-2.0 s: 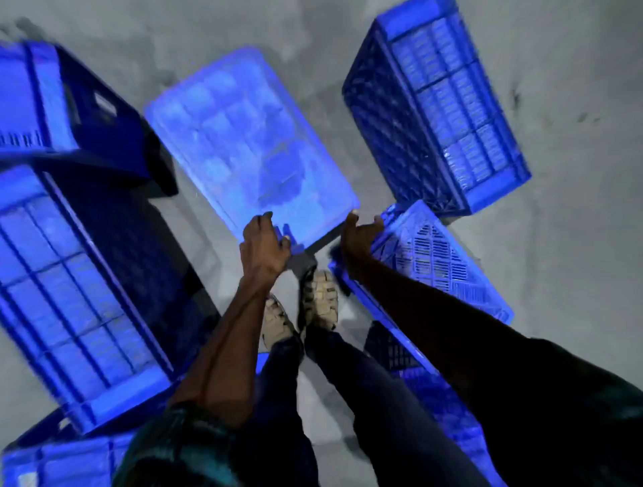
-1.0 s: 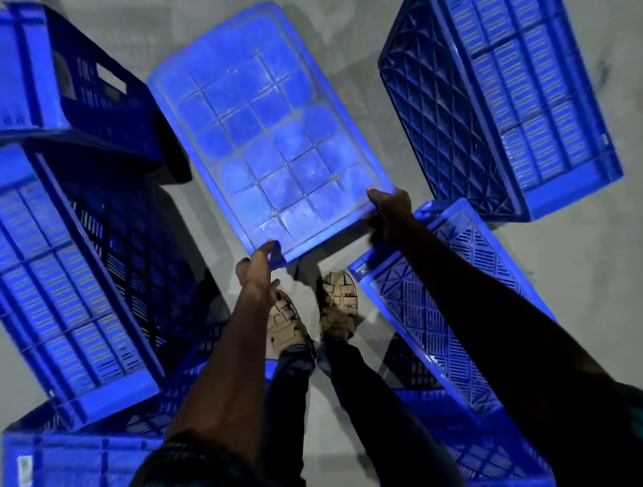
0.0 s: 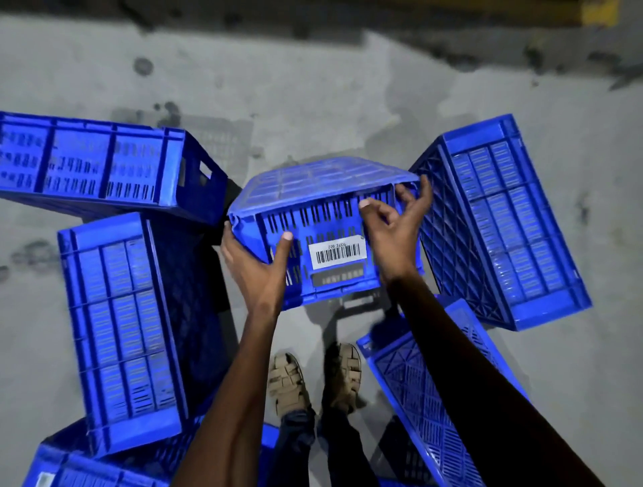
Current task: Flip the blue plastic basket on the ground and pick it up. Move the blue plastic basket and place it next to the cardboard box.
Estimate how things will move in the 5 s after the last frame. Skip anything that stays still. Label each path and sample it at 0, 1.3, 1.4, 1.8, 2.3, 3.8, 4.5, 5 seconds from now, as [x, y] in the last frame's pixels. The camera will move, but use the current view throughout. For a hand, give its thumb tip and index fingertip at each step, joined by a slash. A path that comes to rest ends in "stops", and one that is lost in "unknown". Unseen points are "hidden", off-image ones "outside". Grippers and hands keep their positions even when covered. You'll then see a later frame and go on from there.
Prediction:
blue plastic basket with solid base: [323, 229] [303, 210] [307, 225] [292, 304] outside hidden [2, 146] outside
left hand: [287, 234]/[236, 224] [243, 255]/[199, 250] [237, 265]/[193, 261] [222, 325]/[200, 320] [77, 426]/[52, 417] outside outside unknown
right hand: [365, 203]/[415, 181] [282, 240]/[299, 231] [285, 228]/[303, 218] [307, 296]/[337, 310] unknown

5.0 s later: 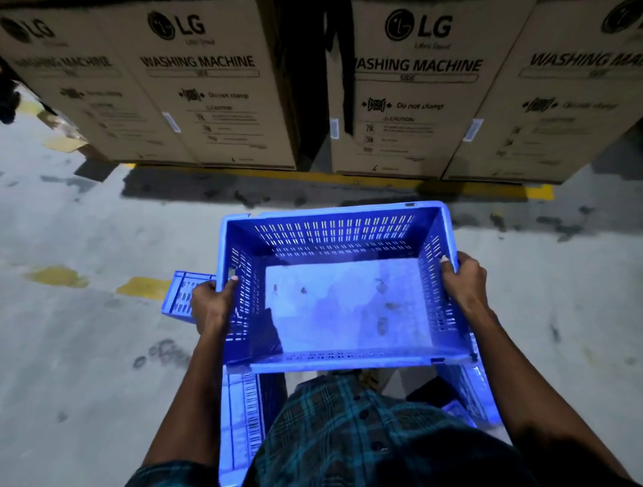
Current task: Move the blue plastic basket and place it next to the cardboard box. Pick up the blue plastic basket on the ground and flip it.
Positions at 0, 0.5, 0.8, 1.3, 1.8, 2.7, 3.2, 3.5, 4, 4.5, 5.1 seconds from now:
blue plastic basket with solid base: [342, 289] [346, 258] [368, 231] [385, 212] [379, 216] [371, 230] stops
left hand: [236, 275]/[230, 295] [248, 227]/[245, 242] [279, 196]/[275, 209] [315, 182]/[313, 191] [334, 191]/[328, 197] [336, 212]/[333, 216] [340, 212]/[327, 212] [357, 214]/[344, 211] [393, 241]/[385, 236] [437, 275]/[433, 267] [479, 316]/[482, 304]
right hand: [447, 262]/[445, 259] [444, 220]/[445, 208] [460, 203]/[465, 192] [461, 184]/[464, 179] [433, 191]/[442, 191] [410, 215]/[417, 216] [405, 224]/[414, 220] [401, 222]/[407, 214] [424, 255]/[437, 258] [464, 323]/[481, 324] [497, 367]/[523, 366]

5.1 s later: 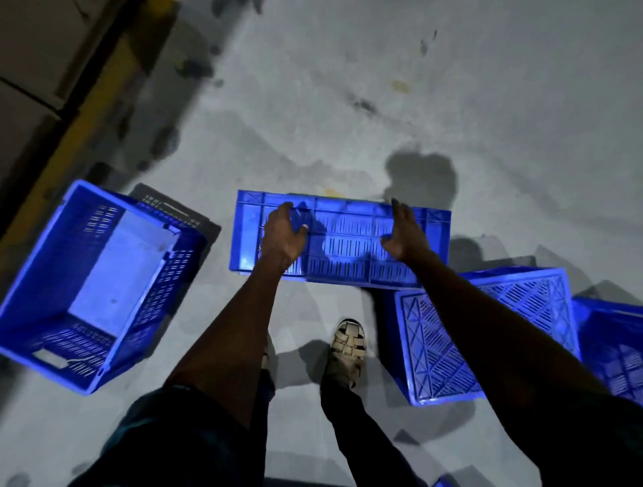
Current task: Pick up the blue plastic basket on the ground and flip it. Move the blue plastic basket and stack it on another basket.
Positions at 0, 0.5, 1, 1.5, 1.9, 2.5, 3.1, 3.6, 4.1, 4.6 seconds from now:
blue plastic basket with lattice base: [340, 241] [331, 256] [333, 274] [330, 281] [326, 278] [326, 277] [332, 279] [315, 286] [272, 297] [192, 346]
left hand: [305, 229]/[289, 208] [331, 247]/[323, 205] [327, 265]/[316, 251] [317, 323]/[307, 302] [318, 341]/[308, 322] [319, 293]/[316, 318] [257, 316]/[230, 294] [228, 331]/[223, 331] [71, 402]/[76, 438] outside
right hand: [384, 243]/[395, 203] [390, 265]/[393, 233] [410, 268]/[406, 260] [421, 264]/[440, 263] [417, 275]/[437, 263] [389, 236]/[410, 232] [403, 253]/[417, 242] [409, 278]/[418, 275] [394, 285]/[409, 294] [174, 309]/[212, 310]

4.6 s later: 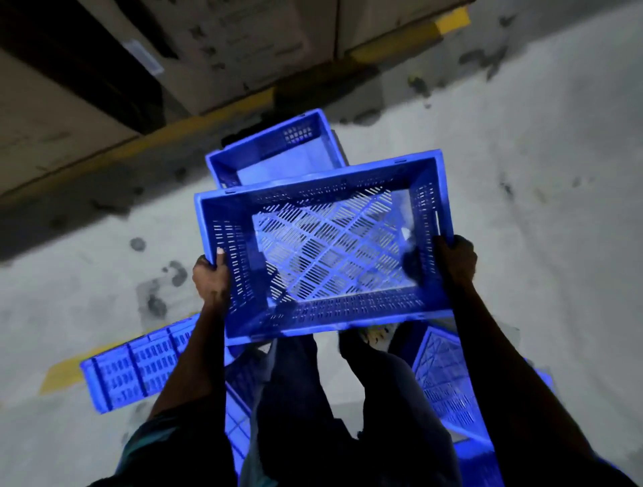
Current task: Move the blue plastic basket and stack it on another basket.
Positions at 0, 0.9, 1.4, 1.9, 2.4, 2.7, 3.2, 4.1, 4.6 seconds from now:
blue plastic basket with lattice base: [327, 249] [289, 185] [285, 168] [278, 170] [280, 170] [279, 169] [277, 170] [276, 167] [276, 164]
left hand: [216, 249]/[216, 266] [184, 182]/[191, 199] [200, 169]/[205, 182] [198, 168]/[201, 179] [198, 165]/[200, 174] [198, 166]/[199, 173] [203, 174]/[199, 174] [202, 176]/[196, 178] [208, 181]/[194, 176]
right hand: [433, 234]/[434, 244] [351, 128]/[358, 150] [344, 131]/[345, 138] [335, 134]/[337, 141] [338, 136]/[343, 141] [337, 134]/[342, 140] [339, 123]/[347, 132] [333, 134]/[341, 135] [322, 151]/[344, 135]

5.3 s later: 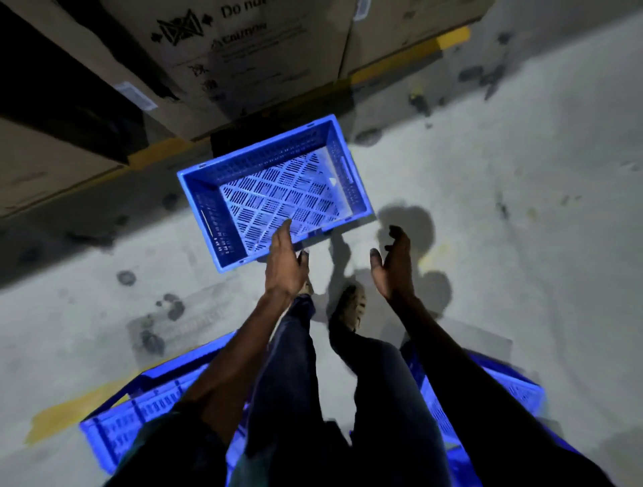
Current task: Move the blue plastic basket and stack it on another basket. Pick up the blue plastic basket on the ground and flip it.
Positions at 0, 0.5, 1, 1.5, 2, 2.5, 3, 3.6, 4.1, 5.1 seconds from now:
blue plastic basket with solid base: [161, 402] [161, 402] [161, 402] [161, 402] [161, 402] [169, 413] [163, 415] [175, 392] [181, 386] [164, 395]
left hand: [302, 251]/[288, 220] [299, 412]/[278, 380] outside outside [155, 481]/[152, 476] [196, 407]/[191, 409] [135, 418]/[164, 418] [192, 397]/[202, 399] [205, 406]/[211, 409] [147, 476]/outside
right hand: [374, 252]/[391, 230] [395, 364]/[393, 340] [259, 478]/[251, 467] outside [182, 400]/[182, 392] [211, 384]/[218, 365] [188, 385]/[189, 369] [191, 345]/[201, 324] [181, 334]/[205, 331] [143, 362]/[150, 361]

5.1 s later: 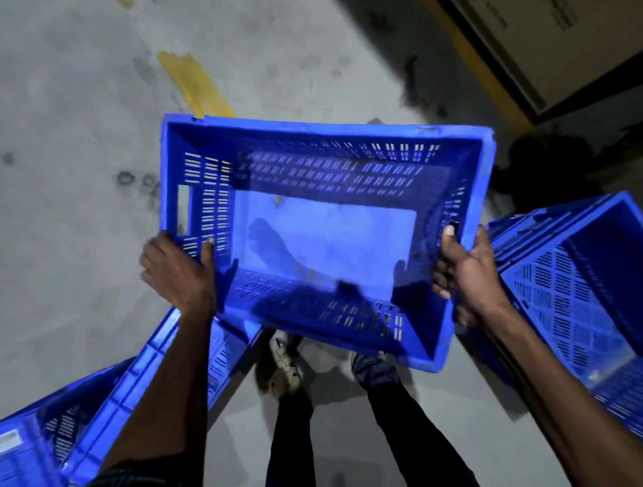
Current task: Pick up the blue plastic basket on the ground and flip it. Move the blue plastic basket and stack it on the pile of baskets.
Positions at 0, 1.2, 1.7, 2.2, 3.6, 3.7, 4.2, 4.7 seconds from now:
blue plastic basket with solid base: [323, 236] [288, 327] outside outside outside outside outside outside
left hand: [206, 239]/[165, 239] [36, 342]/[25, 345] outside outside/[337, 457] outside outside outside outside
right hand: [444, 226]/[454, 239] [563, 355]/[557, 360] outside outside outside outside outside outside

